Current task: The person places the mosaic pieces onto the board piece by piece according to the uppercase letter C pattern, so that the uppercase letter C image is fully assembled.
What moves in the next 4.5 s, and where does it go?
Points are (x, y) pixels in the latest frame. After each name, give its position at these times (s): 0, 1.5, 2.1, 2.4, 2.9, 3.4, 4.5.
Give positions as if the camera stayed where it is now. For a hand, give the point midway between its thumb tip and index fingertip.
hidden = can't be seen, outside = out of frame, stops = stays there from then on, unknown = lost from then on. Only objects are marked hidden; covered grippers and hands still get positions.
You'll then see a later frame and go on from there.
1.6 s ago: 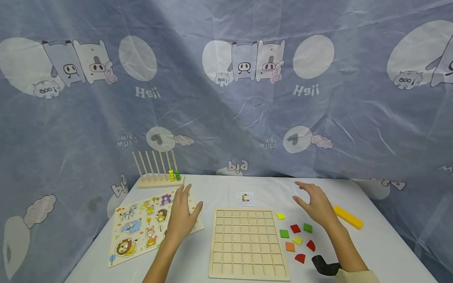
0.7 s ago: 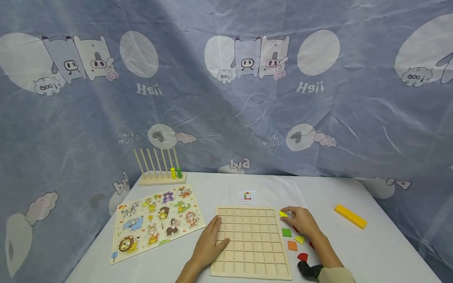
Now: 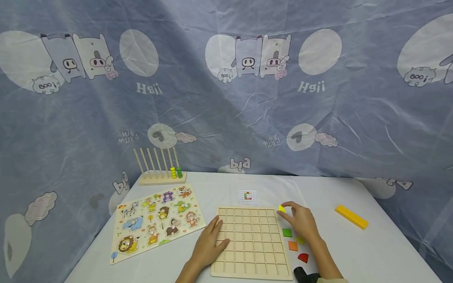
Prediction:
yellow quarter-circle tile: (282, 209) (255, 218) stops
right hand: (285, 210) (258, 219) (258, 219) (259, 219) (280, 207) (302, 217) (304, 224)

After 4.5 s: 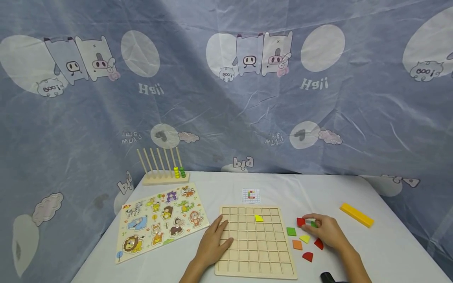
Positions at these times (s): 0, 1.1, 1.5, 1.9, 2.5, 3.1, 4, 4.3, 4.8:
red square tile: (301, 222) (258, 207) (251, 215) stops
yellow quarter-circle tile: (305, 238) (305, 238) (305, 238) (305, 238) (305, 238) (305, 238) (305, 238) (306, 236) (303, 229)
right hand: (308, 223) (265, 209) (257, 216) (257, 217) (257, 214) (283, 215) (310, 239) (312, 237) (309, 230)

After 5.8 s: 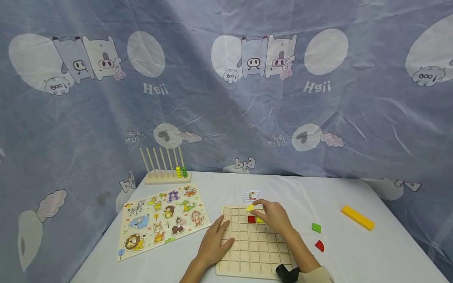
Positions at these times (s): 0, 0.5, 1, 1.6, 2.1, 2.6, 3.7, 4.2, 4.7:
yellow quarter-circle tile: (251, 208) (244, 216) stops
green square tile: (293, 232) (293, 232) (293, 232) (293, 232) (293, 232) (293, 232) (291, 232) (282, 221) (252, 220)
right hand: (257, 209) (250, 217) (250, 219) (252, 219) (279, 219) (304, 236) (298, 234) (287, 224) (258, 222)

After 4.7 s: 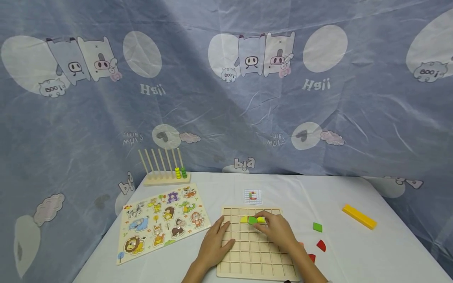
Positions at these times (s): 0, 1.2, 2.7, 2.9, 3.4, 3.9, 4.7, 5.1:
green square tile: (253, 220) (244, 227) stops
green square tile: (317, 227) (317, 227) (318, 226) (315, 224) (279, 217) (249, 227) (244, 236) (244, 236)
right hand: (259, 222) (257, 225) (326, 230) (322, 226) (286, 220) (256, 229) (250, 237) (254, 234)

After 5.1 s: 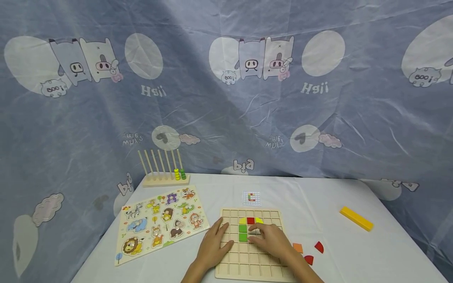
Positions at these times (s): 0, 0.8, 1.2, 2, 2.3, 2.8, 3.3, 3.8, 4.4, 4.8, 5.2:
red quarter-circle tile: (319, 247) (320, 246) (320, 245) (312, 237) (312, 237) (312, 236) (311, 235) (310, 233) (271, 230) (250, 242) (244, 246)
right hand: (253, 235) (315, 240) (326, 247) (319, 234) (318, 234) (314, 238) (315, 238) (316, 236) (277, 234) (255, 245) (250, 248)

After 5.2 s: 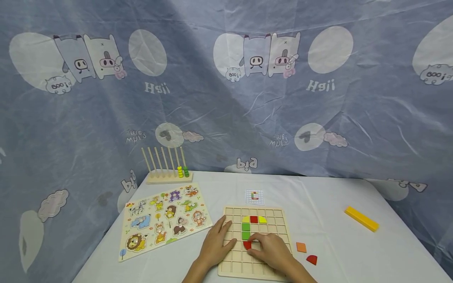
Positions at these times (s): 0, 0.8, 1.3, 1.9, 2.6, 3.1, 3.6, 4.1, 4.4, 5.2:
orange square tile: (302, 248) (302, 248) (301, 247) (301, 247) (293, 237) (264, 242) (256, 246) stops
right hand: (253, 247) (253, 246) (269, 242) (304, 248) (296, 239) (267, 243) (261, 247) (267, 243) (288, 246) (312, 253)

